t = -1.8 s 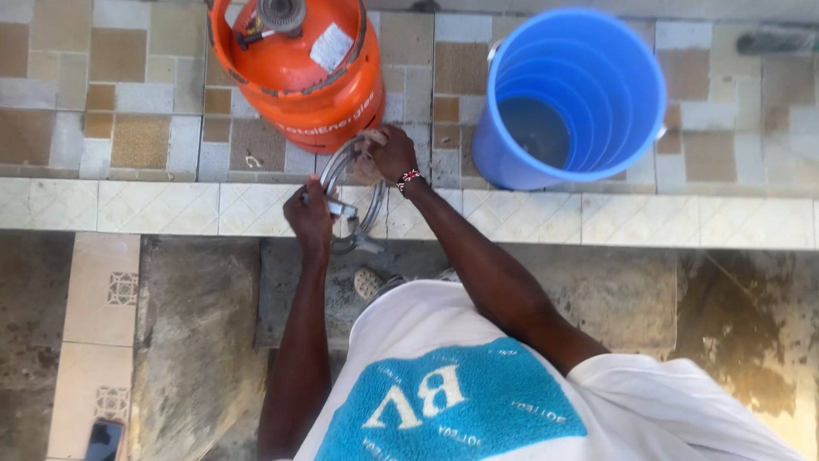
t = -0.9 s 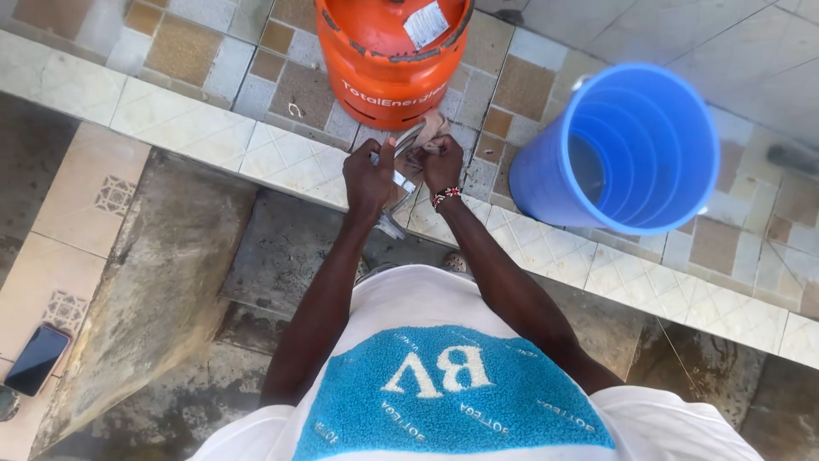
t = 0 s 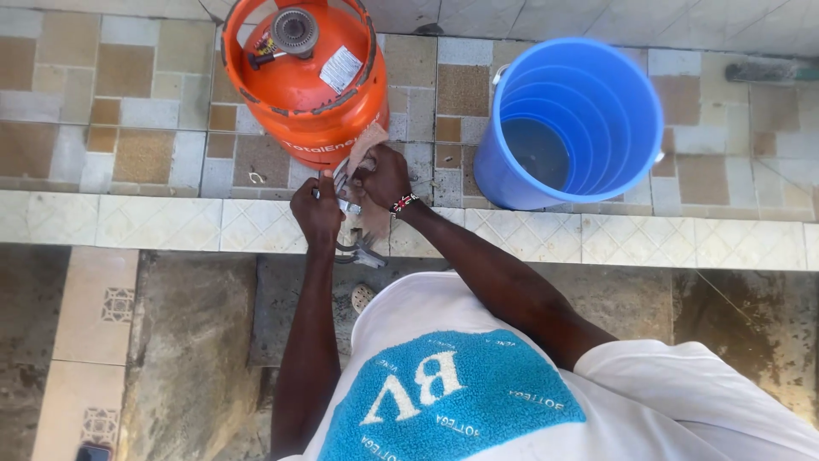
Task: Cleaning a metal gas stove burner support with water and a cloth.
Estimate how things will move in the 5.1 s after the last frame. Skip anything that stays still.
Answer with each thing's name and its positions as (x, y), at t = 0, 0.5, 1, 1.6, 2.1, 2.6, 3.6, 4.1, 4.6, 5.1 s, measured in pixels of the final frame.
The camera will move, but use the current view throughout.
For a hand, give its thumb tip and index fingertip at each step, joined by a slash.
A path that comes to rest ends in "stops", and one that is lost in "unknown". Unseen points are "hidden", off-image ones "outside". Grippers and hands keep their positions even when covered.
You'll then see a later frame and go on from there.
metal ring burner support: (357, 213) (360, 218) (362, 224) (362, 223) (363, 224) (361, 219) (358, 214) (363, 216) (390, 206) (396, 208)
brownish cleaning cloth: (369, 173) (351, 164) (356, 169) (365, 173) (359, 174) (372, 178) (382, 173) (375, 167) (412, 157) (420, 169)
left hand: (327, 170)/(333, 196) (326, 168)/(334, 186) (325, 170)/(336, 184) (328, 173)/(340, 186) (330, 175)/(339, 186) (330, 177)/(338, 188) (322, 187)/(332, 199) (337, 189)/(341, 204) (369, 204)/(369, 213) (372, 210)/(374, 217)
right hand: (355, 177)/(366, 171) (353, 175)/(359, 163) (354, 190)/(355, 180) (364, 176)/(369, 166) (367, 179)/(368, 169) (373, 176)/(381, 162) (386, 192)/(392, 149) (378, 173)/(378, 151) (407, 141)/(426, 134) (421, 144)/(432, 144)

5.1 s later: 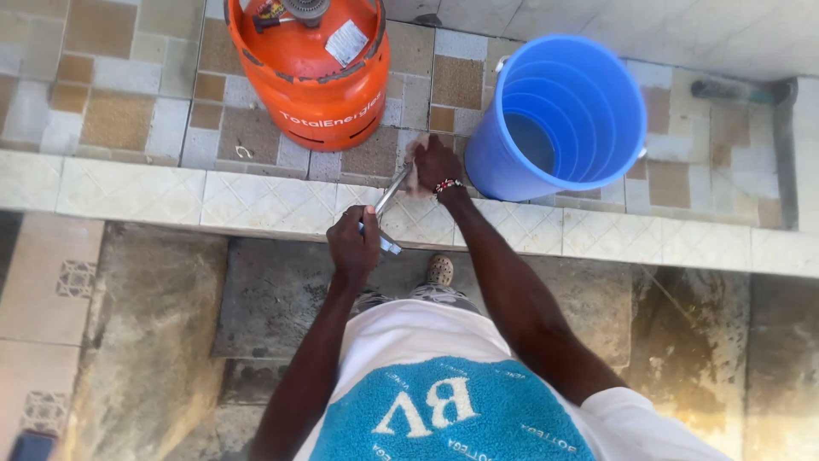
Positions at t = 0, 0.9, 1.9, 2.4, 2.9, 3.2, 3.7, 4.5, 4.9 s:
metal ring burner support: (389, 205) (397, 228) (395, 199) (389, 199) (380, 199) (376, 219) (369, 208) (342, 213) (351, 205)
brownish cleaning cloth: (415, 166) (379, 177) (410, 166) (415, 170) (405, 165) (358, 174) (388, 166) (373, 171) (337, 165)
left hand: (370, 207)/(370, 214) (381, 192)/(379, 196) (387, 186)/(380, 195) (376, 189)/(370, 198) (362, 195)/(360, 203) (359, 189)/(358, 194) (371, 202)/(361, 205) (368, 205)/(354, 201) (354, 196)/(345, 198)
right hand: (419, 142)/(429, 143) (379, 182)/(377, 168) (402, 151)/(416, 155) (413, 152)/(425, 153) (406, 136)/(420, 140) (348, 174)/(364, 168) (376, 154)/(391, 153) (367, 161)/(381, 162) (333, 160)/(352, 156)

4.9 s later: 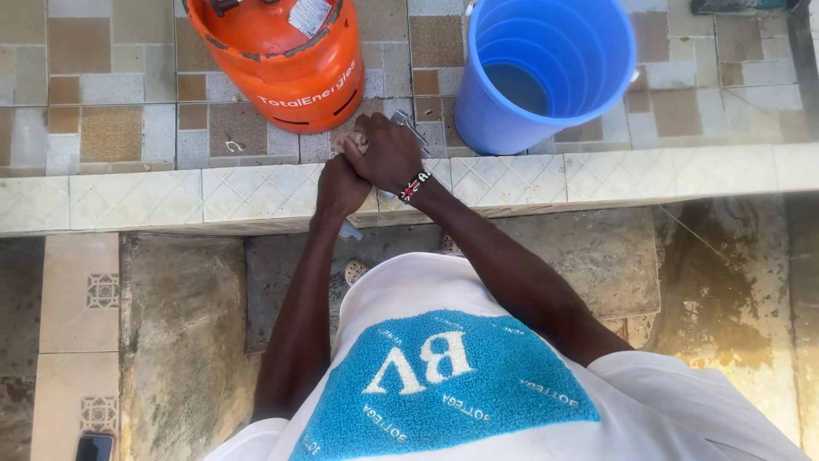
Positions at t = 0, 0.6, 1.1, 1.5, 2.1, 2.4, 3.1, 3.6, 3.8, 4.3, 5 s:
metal ring burner support: (371, 179) (369, 174) (365, 174) (371, 177) (354, 171) (353, 172) (362, 178) (345, 186) stops
brownish cleaning cloth: (351, 141) (367, 127) (359, 129) (349, 144) (357, 118) (385, 131) (408, 104) (349, 146) (355, 133) (377, 147) (364, 158)
left hand: (373, 171)/(365, 175) (374, 173)/(368, 171) (369, 174)/(366, 172) (367, 178)/(362, 176) (359, 186)/(360, 184) (366, 184)/(358, 174) (368, 183)/(359, 188) (353, 197)/(356, 201) (348, 195)/(353, 200) (343, 196)/(347, 200) (344, 185)/(340, 176)
right hand: (346, 136)/(364, 129) (362, 120)/(374, 108) (365, 114)/(372, 103) (339, 151)/(353, 141) (359, 108)/(374, 97) (382, 94)/(384, 99) (401, 63)/(406, 64) (340, 138)/(350, 127) (348, 129)/(356, 121) (359, 116)/(369, 118) (339, 142)/(348, 137)

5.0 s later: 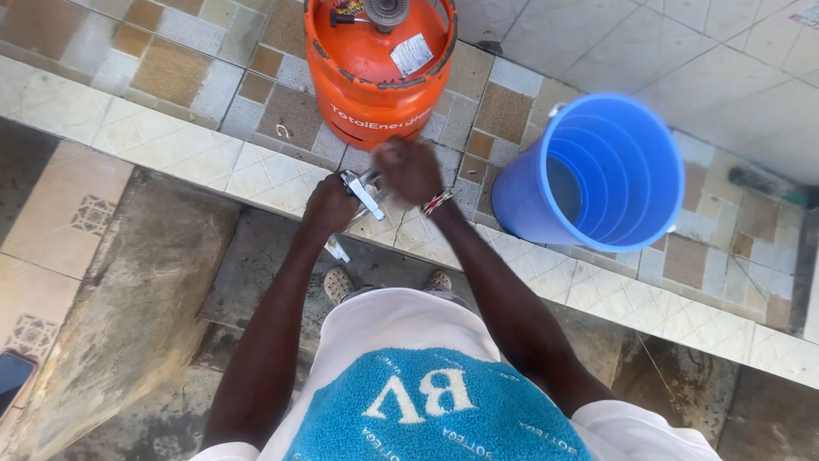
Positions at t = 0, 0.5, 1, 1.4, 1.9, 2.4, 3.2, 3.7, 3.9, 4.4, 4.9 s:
metal ring burner support: (357, 199) (354, 201) (361, 195) (353, 201) (351, 196) (352, 194) (332, 202) (355, 205) (356, 202) (373, 178) (344, 198)
brownish cleaning cloth: (390, 179) (380, 180) (376, 162) (365, 164) (370, 165) (379, 162) (364, 181) (395, 177) (399, 183) (430, 159) (359, 140)
left hand: (359, 194)/(358, 185) (357, 191)/(353, 183) (363, 189)/(359, 181) (357, 193)/(353, 184) (353, 194)/(352, 180) (352, 198)/(348, 188) (317, 180)/(313, 168) (367, 201)/(368, 172) (372, 194)/(366, 194) (370, 184)/(361, 190) (349, 186)/(334, 199)
right hand: (375, 157)/(383, 155) (366, 159)/(371, 152) (382, 124)/(394, 146) (353, 154)/(360, 157) (366, 145)/(365, 146) (369, 133)/(375, 137) (340, 154)/(351, 147) (388, 143)/(392, 145) (389, 152)/(392, 151) (428, 125)/(430, 132) (352, 138)/(370, 127)

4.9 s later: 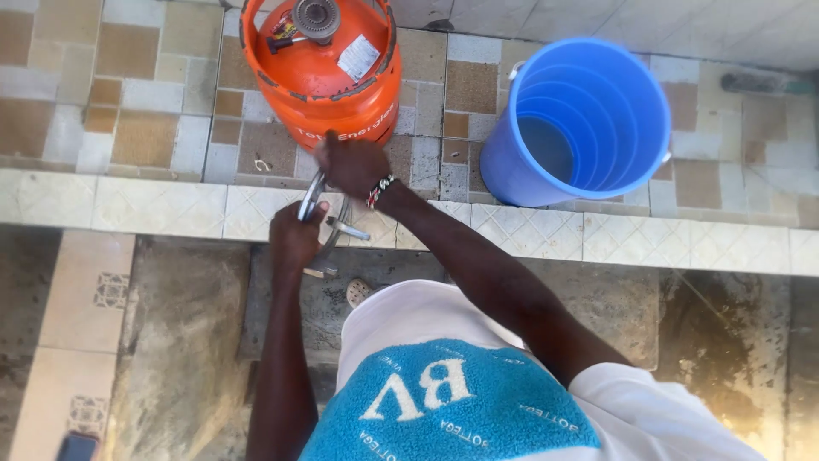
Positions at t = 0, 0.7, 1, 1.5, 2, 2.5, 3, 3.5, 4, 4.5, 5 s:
metal ring burner support: (326, 215) (345, 203) (349, 212) (352, 221) (356, 227) (361, 229) (355, 227) (354, 230) stops
brownish cleaning cloth: (328, 156) (386, 139) (389, 153) (413, 180) (418, 186) (425, 190) (420, 193) (424, 199) (428, 205) (419, 207) (433, 209)
left hand: (328, 203)/(318, 219) (352, 203)/(344, 204) (354, 212)/(349, 205) (366, 228)/(361, 220) (367, 234)/(361, 219) (376, 238)/(372, 224) (368, 240)/(366, 224) (364, 240)/(369, 223) (359, 247)/(366, 226) stops
right hand: (319, 156)/(335, 141) (372, 120)/(385, 106) (387, 129)/(386, 133) (386, 182)/(384, 173) (395, 167)/(401, 156) (394, 193)/(399, 180) (402, 178)/(399, 175) (397, 204)/(394, 196) (403, 190)/(412, 184) (395, 203)/(400, 191) (406, 213)/(412, 202)

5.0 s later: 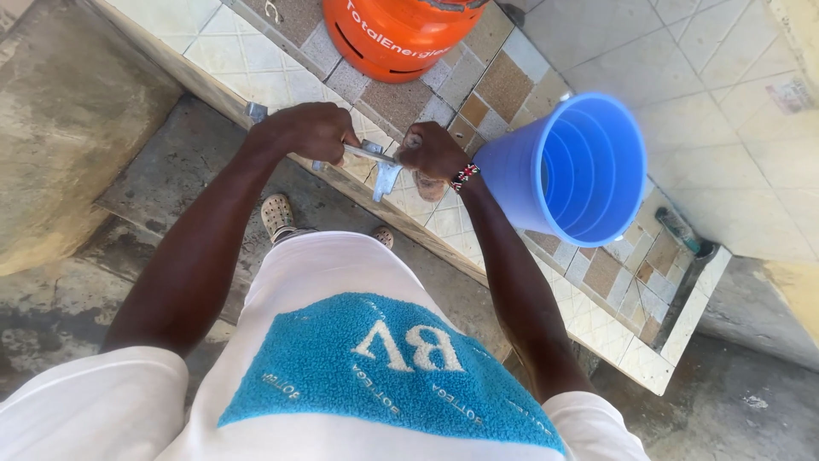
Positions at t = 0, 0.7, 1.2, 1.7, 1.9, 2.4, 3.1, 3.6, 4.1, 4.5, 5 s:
metal ring burner support: (337, 146) (341, 146) (344, 153) (347, 154) (343, 154) (331, 135) (323, 120) (321, 134) (315, 111) stops
brownish cleaning cloth: (424, 173) (425, 173) (424, 180) (414, 179) (411, 188) (408, 164) (406, 169) (405, 172) (392, 112) (401, 110) (398, 101)
left hand: (335, 164)/(352, 147) (343, 165)/(359, 148) (347, 167)/(364, 157) (352, 164)/(365, 158) (352, 165)/(362, 157) (331, 152)/(350, 136) (342, 132)/(345, 122) (347, 150)/(341, 142) (335, 117)/(324, 106) (347, 118)/(337, 110) (339, 116)/(322, 107)
right hand: (398, 160)/(407, 154) (400, 151)/(418, 146) (403, 160)/(413, 158) (404, 155)/(417, 155) (415, 151)/(421, 155) (407, 127)/(410, 131) (391, 133)/(394, 138) (406, 137)/(408, 137) (381, 121)/(403, 86) (394, 107)/(408, 101) (391, 92)/(407, 95)

